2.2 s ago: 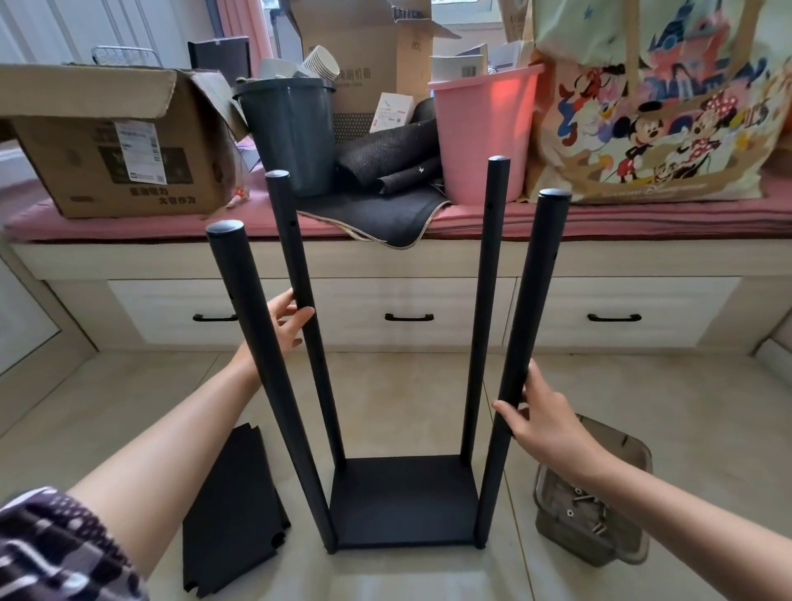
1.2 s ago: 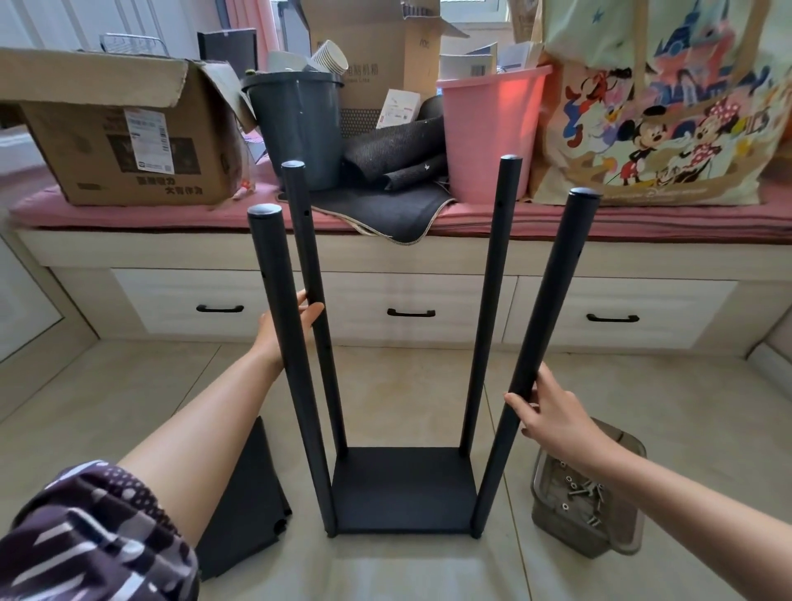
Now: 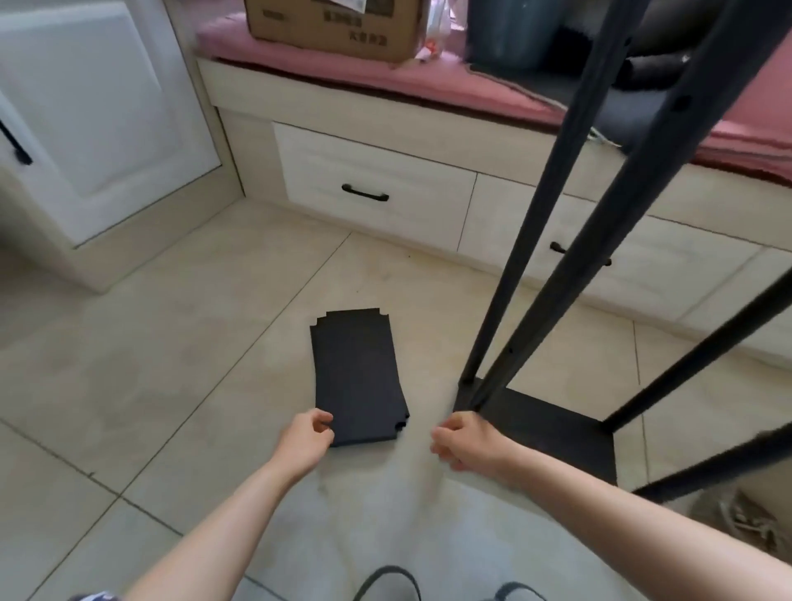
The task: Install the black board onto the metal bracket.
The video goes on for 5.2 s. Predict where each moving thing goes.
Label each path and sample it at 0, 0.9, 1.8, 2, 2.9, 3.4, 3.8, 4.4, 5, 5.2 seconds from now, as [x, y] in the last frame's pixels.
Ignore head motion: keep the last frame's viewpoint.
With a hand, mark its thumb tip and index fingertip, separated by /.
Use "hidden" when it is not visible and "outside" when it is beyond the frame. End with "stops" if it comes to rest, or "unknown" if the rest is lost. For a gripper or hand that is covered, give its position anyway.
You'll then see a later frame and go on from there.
black notched board: [358, 375] [359, 380] [352, 383] [360, 381] [700, 158] outside outside outside outside outside
left hand: [326, 437]/[329, 422] [325, 419]/[312, 412] [299, 378]/[317, 373] [303, 378]/[320, 368] [376, 6]/[434, 38] unknown
right hand: [436, 431]/[434, 445] [386, 418]/[393, 423] [441, 398]/[452, 377] [465, 400]/[460, 380] unknown

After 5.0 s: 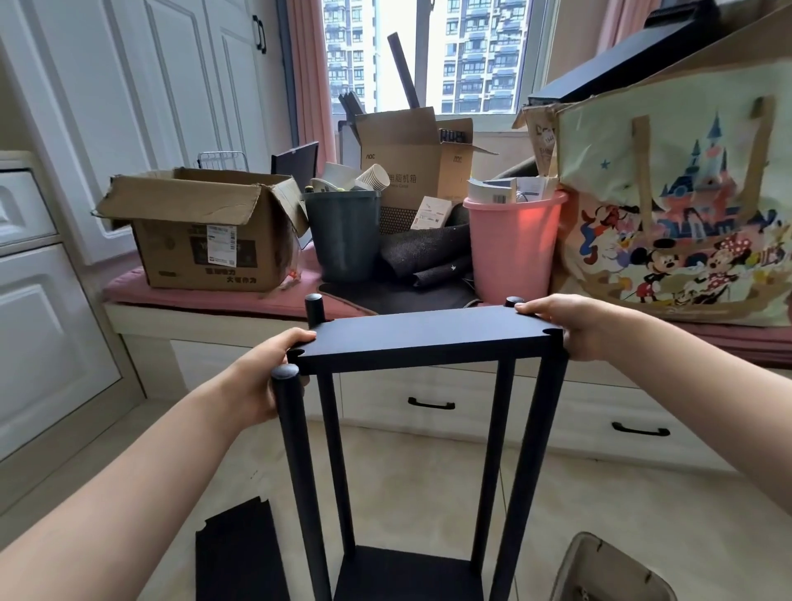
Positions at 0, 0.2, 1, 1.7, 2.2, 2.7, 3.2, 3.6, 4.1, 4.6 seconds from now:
black notched board: [423, 336] [424, 338] [427, 342] [425, 364] [432, 364] [429, 378] [424, 396] [424, 423] [422, 441] [421, 463]
left hand: [320, 338]/[304, 354] [318, 344]/[303, 362] [317, 338]/[325, 356] [318, 367]/[329, 369] [317, 354]/[331, 383] [317, 377]/[327, 386] [317, 392]/[323, 407] [318, 417]/[327, 429] [319, 434]/[331, 440] [324, 460]/[333, 463]
right hand: [516, 315]/[507, 308] [515, 314]/[509, 310] [521, 325]/[517, 331] [520, 352]/[513, 360] [528, 348]/[524, 358] [524, 355]/[514, 363] [520, 378]/[514, 393] [518, 400]/[501, 391] [514, 424]/[507, 435] [510, 439]/[502, 452]

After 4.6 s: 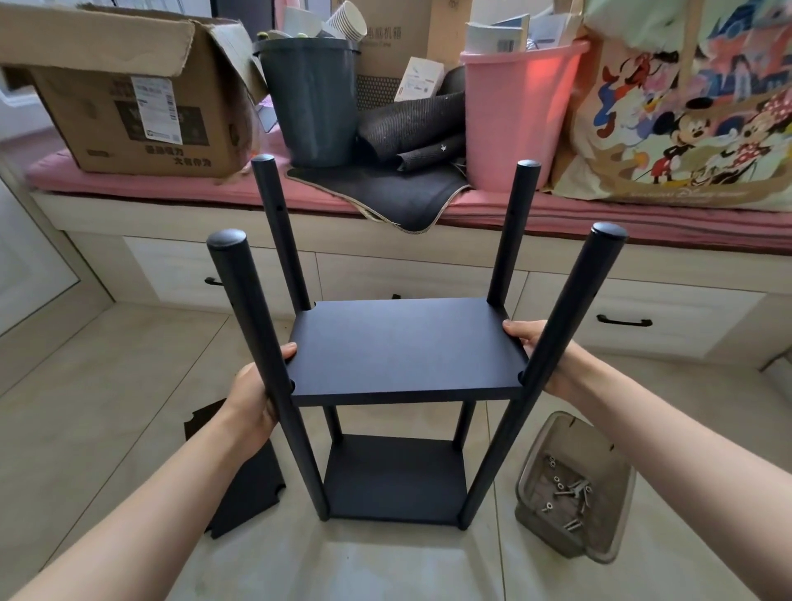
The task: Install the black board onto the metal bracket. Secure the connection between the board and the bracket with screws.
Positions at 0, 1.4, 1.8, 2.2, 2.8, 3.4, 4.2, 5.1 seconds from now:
black four-post metal bracket: [403, 378] [403, 378] [403, 378] [403, 378] [403, 378] [450, 467] [449, 421] [466, 420]
black notched board: [403, 348] [401, 382] [400, 383] [404, 375] [407, 384] [416, 410] [420, 381] [427, 386]
left hand: [296, 347]/[307, 350] [305, 378]/[311, 385] [304, 382]/[313, 388] [311, 364]/[324, 368] [267, 388]/[265, 377] [500, 524]/[477, 429] [465, 497]/[459, 419] [478, 485]/[453, 416]
right hand: [500, 323]/[491, 336] [488, 361]/[478, 365] [489, 364]/[479, 368] [492, 367]/[481, 364] [498, 388]/[488, 388] [507, 431]/[492, 423] [486, 425]/[483, 417] [551, 464]/[538, 458]

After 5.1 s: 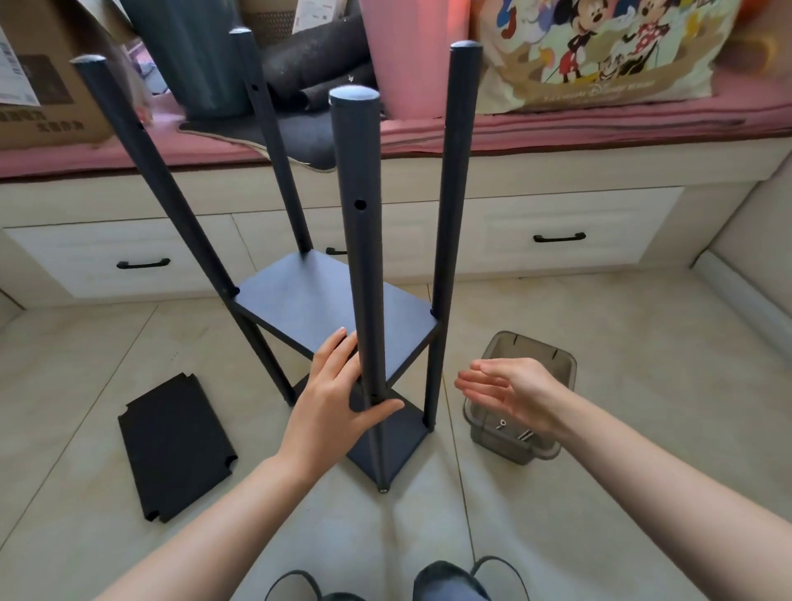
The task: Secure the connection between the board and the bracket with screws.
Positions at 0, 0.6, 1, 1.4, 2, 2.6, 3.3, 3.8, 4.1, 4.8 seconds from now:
black four-post metal bracket: [346, 320] [354, 317] [354, 320] [351, 331] [355, 330] [341, 339] [332, 339] stops
black notched board: [337, 312] [347, 311] [345, 313] [343, 323] [349, 324] [334, 328] stops
translucent gray plastic hardware bin: [520, 399] [521, 396] [501, 433] [489, 478] stops
silver screw: hidden hidden hidden hidden hidden [450, 423] [398, 416] [397, 413] [398, 411] hidden
left hand: [399, 401]/[372, 341] [405, 390]/[376, 336] [408, 392]/[378, 341] [415, 405]/[382, 356] [415, 398]/[384, 354] [387, 380]/[383, 351] [365, 361]/[375, 369] [379, 368]/[392, 373] stops
right hand: [481, 372]/[470, 370] [470, 411]/[475, 435] [458, 489]/[460, 476] [457, 497]/[457, 503] [479, 496]/[469, 492] [447, 433]/[443, 436] [398, 429]/[395, 433] [397, 422]/[391, 430] [400, 422]/[393, 430] [391, 398]/[397, 411]

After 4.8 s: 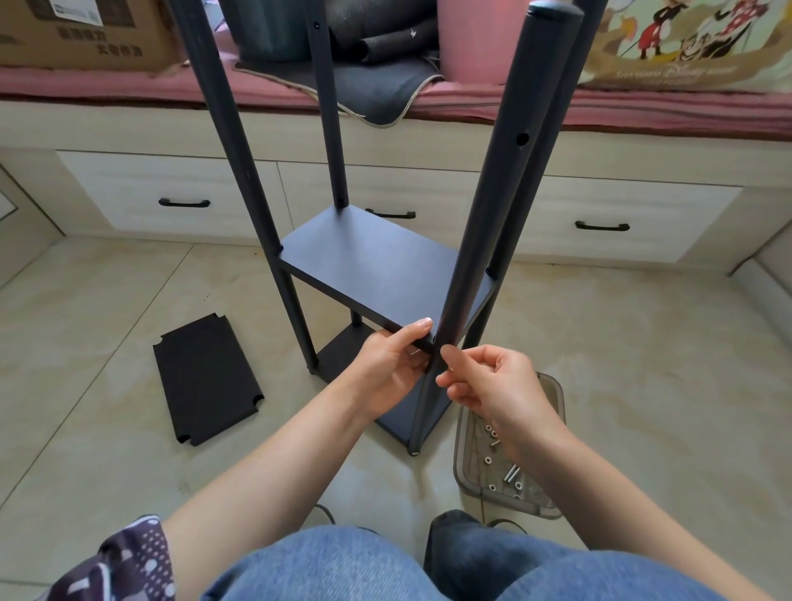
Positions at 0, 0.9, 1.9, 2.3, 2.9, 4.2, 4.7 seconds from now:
left hand: [432, 321]/[445, 327] [433, 324]/[435, 336] [444, 314]/[452, 313] [450, 317]/[460, 323] [429, 288]/[452, 291] [437, 303]/[448, 290] [434, 309]/[450, 297]
right hand: [445, 345]/[445, 360] [451, 363]/[455, 368] [463, 358]/[473, 328] [458, 356]/[453, 337] [455, 359]/[445, 339] [454, 355]/[474, 323] [435, 355]/[462, 292]

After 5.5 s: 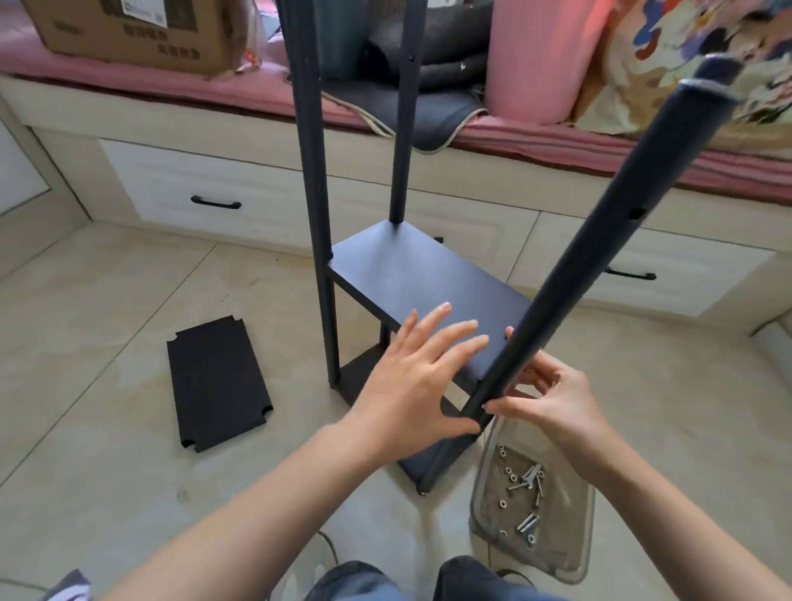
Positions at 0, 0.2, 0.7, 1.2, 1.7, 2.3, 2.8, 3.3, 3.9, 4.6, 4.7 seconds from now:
black four-post metal bracket: [427, 310] [431, 306] [444, 310] [451, 305] [454, 305] [464, 313] [464, 310] [466, 311] [456, 313] [345, 287] [302, 287]
black notched board: [427, 295] [430, 293] [441, 296] [448, 295] [448, 295] [459, 301] [461, 302] [463, 300] [455, 299] [342, 272] [299, 272]
small silver nut: hidden hidden hidden hidden hidden hidden hidden [532, 446] [554, 355] [453, 294] [416, 283]
left hand: [478, 417]/[479, 334] [504, 414]/[509, 345] [514, 409]/[516, 362] [501, 404]/[514, 360] [505, 406]/[516, 353] [507, 404]/[511, 353] [506, 402]/[508, 351] [508, 403]/[508, 351] [514, 408]/[511, 350] [398, 364]/[401, 301] [366, 361]/[362, 297]
right hand: [483, 412]/[495, 341] [485, 414]/[492, 345] [527, 331]/[492, 341] [505, 342]/[481, 336] [516, 342]/[487, 342] [526, 483]/[523, 496] [507, 498]/[505, 487] [527, 456]/[532, 451] [552, 348]/[532, 349] [454, 287]/[426, 299] [417, 274]/[395, 292]

